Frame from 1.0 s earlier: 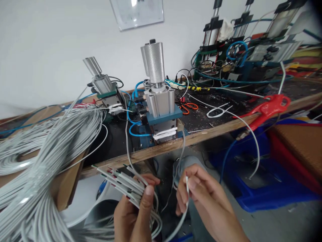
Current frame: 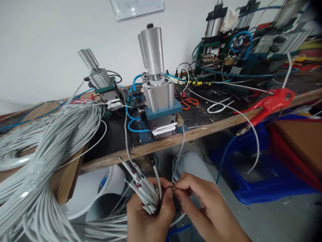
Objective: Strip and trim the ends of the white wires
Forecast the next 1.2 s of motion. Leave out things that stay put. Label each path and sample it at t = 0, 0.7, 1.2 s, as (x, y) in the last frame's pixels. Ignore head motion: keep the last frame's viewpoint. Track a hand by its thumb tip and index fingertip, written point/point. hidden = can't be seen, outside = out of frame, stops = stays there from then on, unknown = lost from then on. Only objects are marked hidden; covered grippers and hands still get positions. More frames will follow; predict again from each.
bundle of white wires: (146, 192) (141, 195) (145, 189)
left hand: (172, 185)/(171, 188) (170, 199)/(174, 199) (175, 187)/(174, 194)
right hand: (177, 190)/(175, 202) (174, 197)/(178, 210) (181, 185)/(179, 201)

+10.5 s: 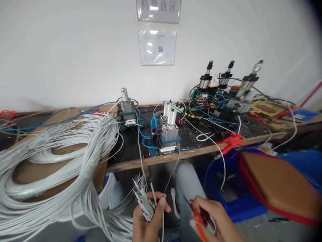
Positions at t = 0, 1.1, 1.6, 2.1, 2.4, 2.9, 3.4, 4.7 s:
bundle of white wires: (145, 204) (150, 214) (150, 214) (152, 215) (153, 216) (156, 220) (160, 214) (158, 215)
red-handled scissors: hidden (182, 223) (183, 218) (185, 216) (186, 214) (189, 214) (200, 210) (189, 219)
left hand: (167, 193)/(164, 198) (167, 200)/(166, 204) (166, 202)/(169, 202) unknown

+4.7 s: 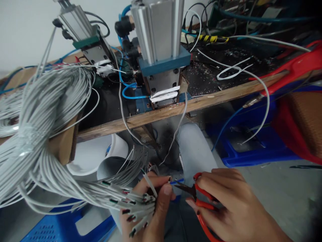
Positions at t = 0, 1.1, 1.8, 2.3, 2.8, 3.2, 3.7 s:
bundle of white wires: (139, 205) (142, 210) (143, 207) (146, 215) (140, 210) (138, 210) (140, 215)
red-handled scissors: (198, 198) (196, 197) (195, 194) (201, 194) (244, 166) (217, 194) (194, 202)
right hand: (193, 190)/(209, 205) (192, 189)/(205, 205) (194, 185)/(199, 197) (201, 183)/(210, 196) (229, 155)/(236, 172) (195, 185)/(211, 191) (189, 199)/(202, 209)

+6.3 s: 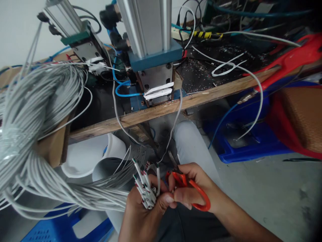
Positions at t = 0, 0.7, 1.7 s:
bundle of white wires: (146, 192) (163, 191) (168, 198)
red-handled scissors: (185, 184) (207, 198) (203, 206)
left hand: (175, 188)/(169, 197) (181, 178)/(191, 189) (178, 185)/(188, 191)
right hand: (172, 196)/(172, 190) (198, 201)/(206, 202) (192, 207)/(203, 210)

